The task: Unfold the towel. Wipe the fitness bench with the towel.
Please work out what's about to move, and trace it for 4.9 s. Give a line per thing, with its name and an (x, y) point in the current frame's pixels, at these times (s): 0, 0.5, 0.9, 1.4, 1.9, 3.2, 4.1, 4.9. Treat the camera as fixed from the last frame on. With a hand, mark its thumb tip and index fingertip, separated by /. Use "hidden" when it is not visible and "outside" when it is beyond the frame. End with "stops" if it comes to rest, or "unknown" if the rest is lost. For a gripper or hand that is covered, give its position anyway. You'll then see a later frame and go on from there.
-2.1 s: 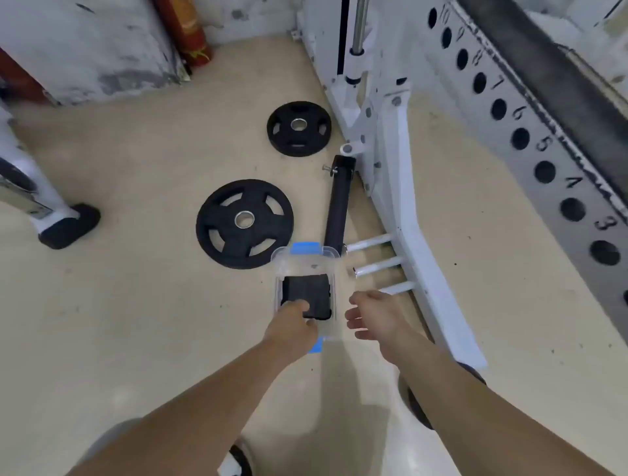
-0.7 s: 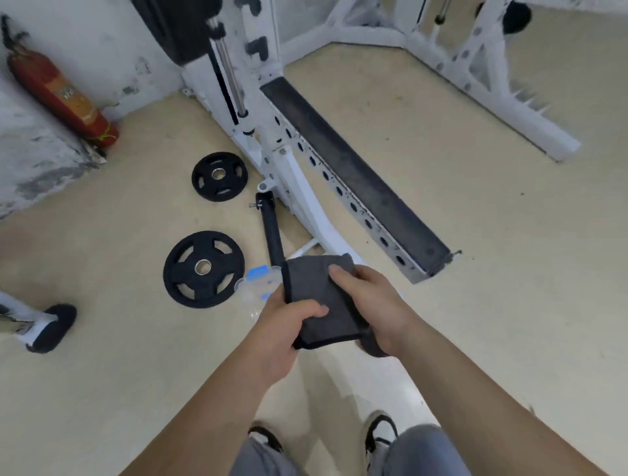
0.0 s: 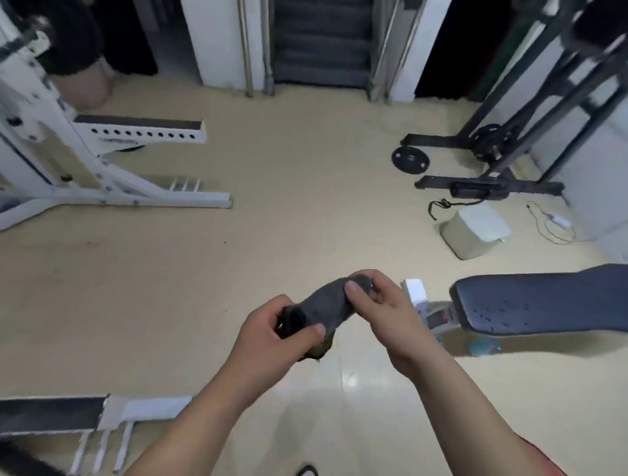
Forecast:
gray and green towel: (322, 310) (387, 200) (486, 145) (557, 122) (611, 120) outside outside outside
left hand: (318, 332)/(302, 333) (404, 171)/(395, 177) (487, 140)/(488, 139) (559, 98)/(551, 103) (608, 114)/(621, 113) outside outside outside
right hand: (349, 287)/(345, 286) (411, 187)/(405, 199) (495, 125)/(484, 139) (597, 122)/(580, 125) (625, 102)/(610, 118) outside outside outside

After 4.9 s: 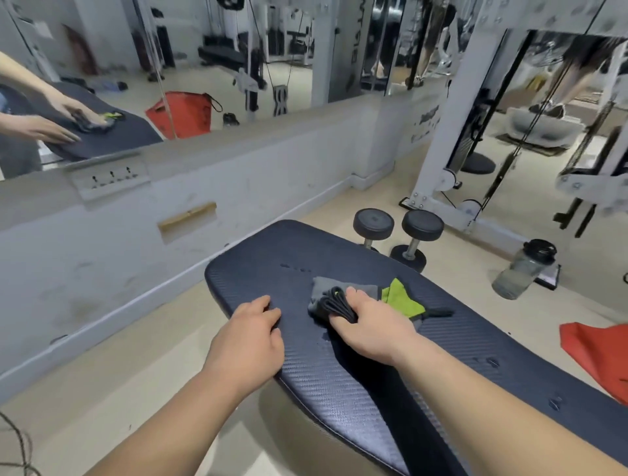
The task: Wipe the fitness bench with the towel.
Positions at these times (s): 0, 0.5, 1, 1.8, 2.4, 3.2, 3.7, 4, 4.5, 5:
gray and green towel: (361, 300) (346, 245) (286, 282) (267, 266) (264, 283) (360, 255) (335, 313) (342, 281) (327, 281) (323, 349)
left hand: (276, 326)/(278, 316) (265, 317)/(261, 279) (248, 323)/(239, 287) (244, 322)/(220, 272) (243, 321)/(216, 266) (248, 307)/(247, 282) (249, 312)/(239, 303) (259, 337)/(240, 306) (255, 348)/(239, 299) (311, 405)/(321, 329)
right hand: (333, 311)/(341, 289) (315, 247)/(332, 232) (263, 307)/(268, 272) (252, 286)/(256, 253) (260, 308)/(256, 275) (337, 266)/(351, 245) (317, 341)/(318, 298) (307, 298)/(323, 268) (298, 300)/(310, 270) (310, 404)/(314, 343)

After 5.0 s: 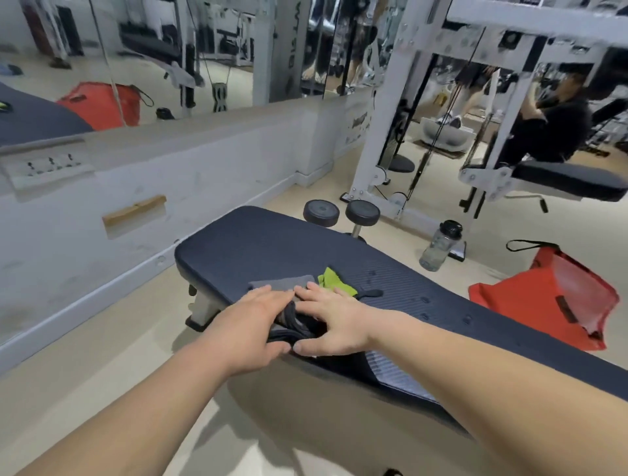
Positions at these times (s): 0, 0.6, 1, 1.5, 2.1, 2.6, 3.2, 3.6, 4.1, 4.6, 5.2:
gray and green towel: (299, 299) (320, 269) (325, 283) (337, 315) (314, 270) (369, 285) (337, 271) (349, 281) (362, 284) (376, 300) (378, 314)
left hand: (295, 342)/(296, 283) (333, 292)/(317, 282) (343, 301)/(329, 286) (357, 321)/(333, 306) (339, 276)/(317, 260) (377, 302)/(379, 275) (358, 279)/(346, 256) (370, 291)/(359, 269) (389, 302)/(374, 278) (405, 324)/(388, 296) (389, 328)/(387, 298)
right hand: (294, 341)/(289, 299) (376, 316)/(385, 279) (379, 331)/(385, 285) (377, 328)/(388, 307) (425, 292)/(406, 289) (430, 294)/(409, 289) (415, 316)/(408, 288) (436, 348)/(431, 304) (432, 348)/(433, 294) (430, 348)/(430, 295) (432, 349)/(432, 290)

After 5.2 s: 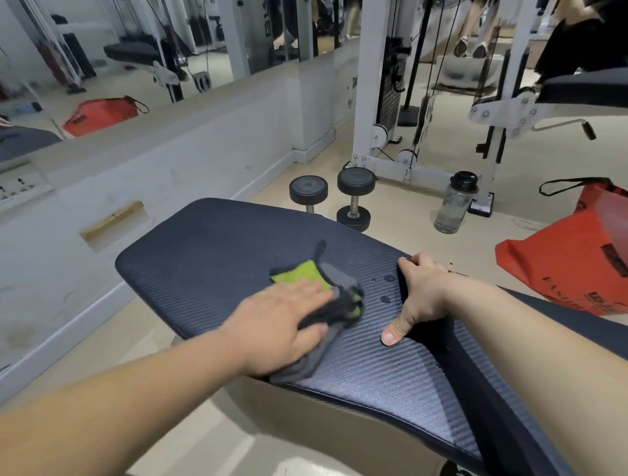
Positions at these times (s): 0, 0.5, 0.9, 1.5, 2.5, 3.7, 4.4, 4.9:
gray and green towel: (316, 306) (363, 265) (337, 249) (363, 266) (398, 259) (387, 278) (453, 370) (434, 368)
left hand: (325, 323)/(332, 285) (373, 281)/(384, 254) (358, 266)/(355, 249) (377, 276)/(378, 267) (427, 273)/(421, 256) (402, 287)/(402, 266) (482, 434)/(469, 362) (451, 408)/(453, 349)
right hand: (382, 343)/(401, 266) (381, 343)/(405, 267) (379, 341)/(401, 272) (487, 295)/(488, 287) (445, 327)/(465, 295) (479, 315)/(487, 278) (503, 330)/(498, 287) (488, 351)/(491, 283)

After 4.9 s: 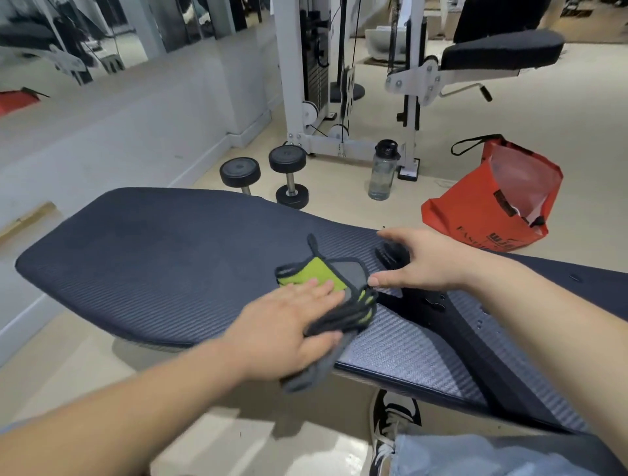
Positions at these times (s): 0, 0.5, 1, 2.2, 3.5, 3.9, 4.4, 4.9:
gray and green towel: (327, 304) (317, 307) (329, 247) (397, 251) (344, 276) (388, 274) (415, 255) (459, 260)
left hand: (338, 332)/(344, 286) (340, 336)/(332, 282) (355, 261)/(345, 235) (415, 262)/(413, 234) (363, 297)/(362, 263) (422, 306)/(404, 266) (446, 273)/(426, 244) (493, 282)/(478, 261)
right hand: (369, 283)/(379, 228) (366, 279)/(370, 232) (406, 287)/(419, 231) (460, 335)/(456, 265) (453, 295)/(431, 251) (539, 320)/(530, 280) (528, 366)/(522, 277) (534, 358)/(538, 263)

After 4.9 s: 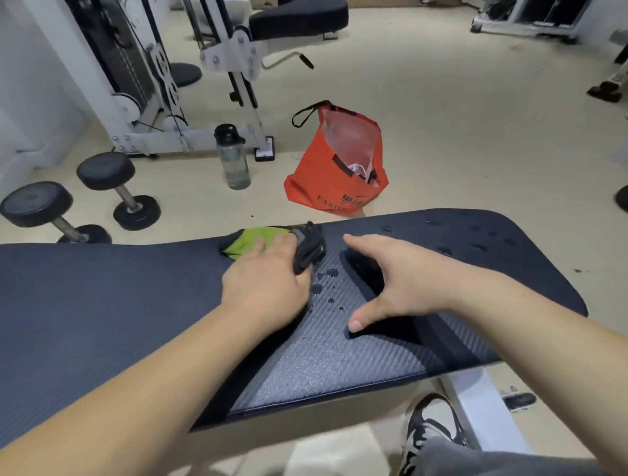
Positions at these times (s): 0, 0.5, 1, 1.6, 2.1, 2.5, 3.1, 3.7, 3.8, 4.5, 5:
gray and green towel: (278, 250) (323, 286) (312, 289) (275, 266) (332, 286) (360, 295) (369, 266) (346, 257) (382, 279) (391, 240) (387, 235)
left hand: (311, 263)/(299, 244) (360, 322)/(343, 271) (335, 316)/(327, 269) (315, 289)/(293, 255) (376, 328)/(334, 286) (409, 333)/(369, 287) (411, 302)/(373, 272) (390, 283)/(354, 254) (425, 320)/(390, 271) (411, 262)/(401, 227) (411, 255)/(396, 223)
right hand: (349, 331)/(344, 230) (371, 316)/(367, 229) (388, 330)/(407, 250) (393, 338)/(398, 252) (436, 297)/(444, 234) (448, 325)/(458, 267) (475, 328)/(504, 276) (463, 329)/(487, 285) (454, 317)/(475, 274) (474, 308)/(482, 265) (497, 329)/(500, 261)

